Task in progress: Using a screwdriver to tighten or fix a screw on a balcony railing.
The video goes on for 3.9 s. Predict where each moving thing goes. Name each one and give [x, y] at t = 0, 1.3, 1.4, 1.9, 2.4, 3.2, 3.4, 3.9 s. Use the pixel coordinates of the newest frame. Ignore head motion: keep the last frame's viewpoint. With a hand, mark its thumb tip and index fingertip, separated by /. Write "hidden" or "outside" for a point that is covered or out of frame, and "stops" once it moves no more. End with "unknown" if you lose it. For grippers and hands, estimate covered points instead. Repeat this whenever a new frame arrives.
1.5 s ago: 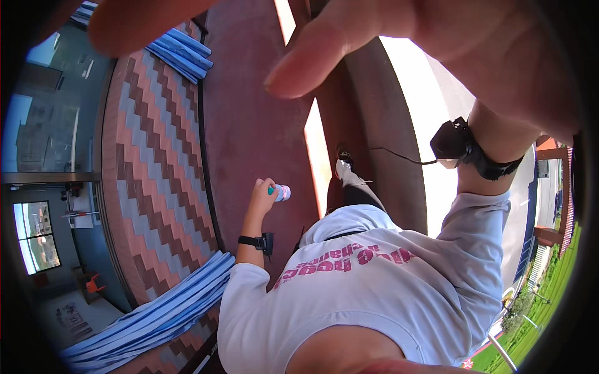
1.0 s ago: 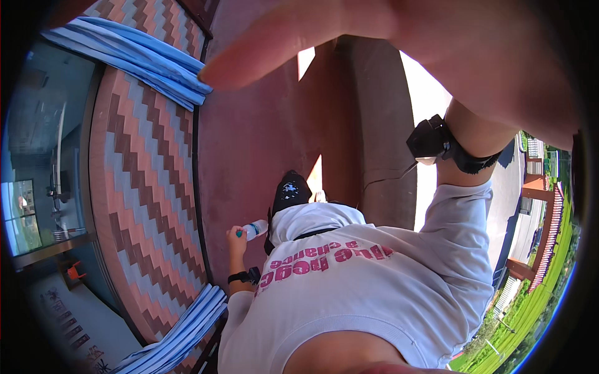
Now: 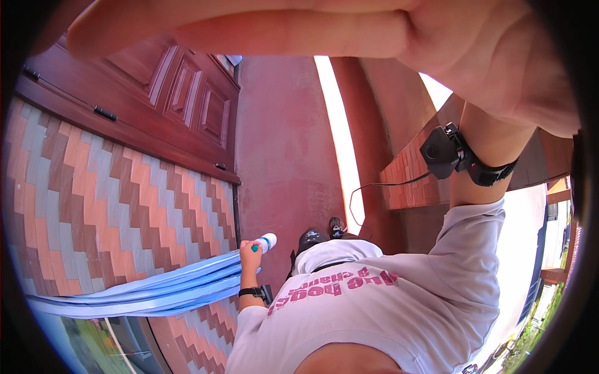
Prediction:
plastic water bottle with green cap: [265, 243] [258, 40] [257, 39] [248, 4] outside outside stops
left hand: [260, 244]/[258, 243] [255, 39]/[253, 40] [253, 37]/[251, 38] [245, 5]/[244, 5] outside outside outside outside
right hand: [467, 74]/[469, 72] outside outside outside outside outside outside outside

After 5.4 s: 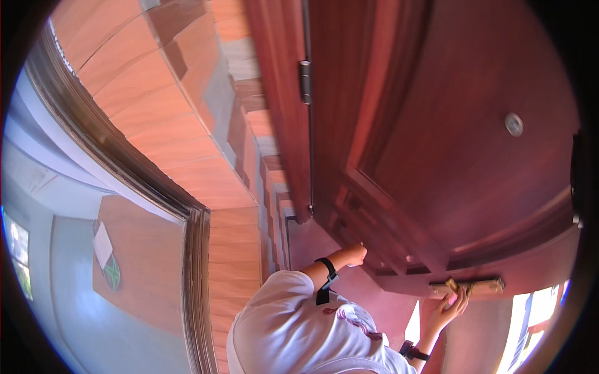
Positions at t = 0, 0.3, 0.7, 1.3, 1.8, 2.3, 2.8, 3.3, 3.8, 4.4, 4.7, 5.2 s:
plastic water bottle with green cap: [354, 263] [349, 257] [341, 254] [329, 249] [330, 250] [333, 254] [335, 259] [331, 256] [333, 259] [336, 261] [334, 259] [331, 256]
left hand: [359, 258]/[359, 257] [353, 250]/[353, 249] [339, 249]/[339, 248] [324, 247]/[327, 244] [326, 249]/[329, 246] [336, 252]/[336, 250] [336, 254]/[336, 252] [329, 251]/[331, 248] unknown
right hand: [451, 292]/[463, 286] [455, 280]/[461, 278] [454, 272]/[459, 271] [478, 279]/[477, 271] [464, 289]/[479, 276] [469, 292]/[476, 279] [468, 282]/[473, 274] [474, 281]/[484, 280] [473, 282]/[484, 278] [462, 288]/[461, 282] [454, 271]/[452, 262] [492, 278]/[481, 242]

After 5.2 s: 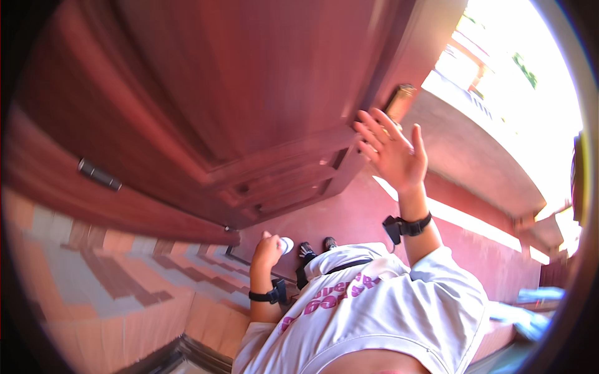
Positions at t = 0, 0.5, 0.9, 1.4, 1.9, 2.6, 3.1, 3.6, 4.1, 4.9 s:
plastic water bottle with green cap: [284, 245] [284, 247] [287, 248] [290, 247] [289, 248] hidden hidden [303, 243] [331, 188] [358, 128]
dark red door with brass handle: [262, 122] [262, 122] [262, 122] [262, 122] [262, 122] [262, 122] [262, 122] [291, 98] [297, 114] [311, 224]
left hand: [278, 242]/[277, 241] [278, 247]/[278, 244] [280, 247]/[279, 244] [283, 248]/[283, 245] [282, 249]/[281, 245] [288, 240]/[286, 238] [288, 242]/[286, 239] [308, 245]/[302, 241] [405, 183]/[404, 178] [356, 130]/[352, 129]
right hand: [419, 121]/[374, 108] [401, 150]/[399, 125] [393, 156]/[390, 154] [392, 186]/[388, 179] [406, 162]/[404, 163] [385, 155]/[377, 147] [389, 151]/[382, 141] [422, 71]/[412, 66] [421, 111]/[409, 79] [414, 32]/[413, 26]

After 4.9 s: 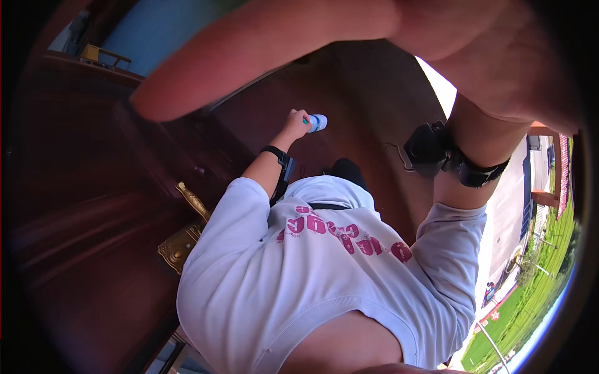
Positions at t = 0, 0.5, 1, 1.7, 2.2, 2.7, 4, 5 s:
plastic water bottle with green cap: [315, 122] [238, 129] [195, 99] [144, 41] [122, 43] [108, 34] [76, 48] [54, 85]
left hand: [310, 123]/[307, 118] [236, 130]/[230, 128] [191, 100]/[188, 102] [141, 44]/[139, 45] [120, 46]/[117, 47] [108, 36]/[106, 35] [76, 50]/[75, 50] [54, 85]/[53, 86]
right hand: [444, 58]/[454, 44] outside outside outside outside outside outside [46, 59]/[45, 58]

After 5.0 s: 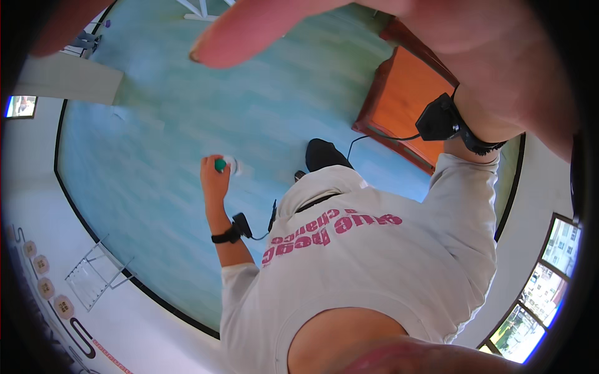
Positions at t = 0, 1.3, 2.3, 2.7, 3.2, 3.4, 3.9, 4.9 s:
plastic water bottle with green cap: [227, 166] hidden outside outside outside outside [221, 9] [368, 302]
yellow and black screwdriver: hidden hidden outside outside outside outside [119, 71] outside
left hand: [227, 166]/[221, 159] outside outside outside outside outside [220, 21]/[223, 20] [359, 307]/[363, 310]
right hand: [401, 62]/[403, 29] outside outside outside outside outside [123, 93]/[132, 90] outside/[281, 372]

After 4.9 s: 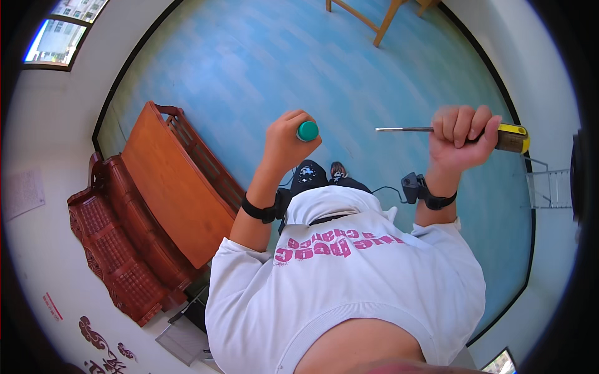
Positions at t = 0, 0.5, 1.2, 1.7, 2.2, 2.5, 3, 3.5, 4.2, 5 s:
plastic water bottle with green cap: [301, 137] outside outside outside outside outside hidden hidden hidden hidden
yellow and black screwdriver: [463, 134] outside hidden hidden hidden hidden hidden hidden hidden hidden
left hand: [316, 130]/[311, 125] outside outside outside outside outside unknown
right hand: [493, 112]/[471, 129] outside outside unknown

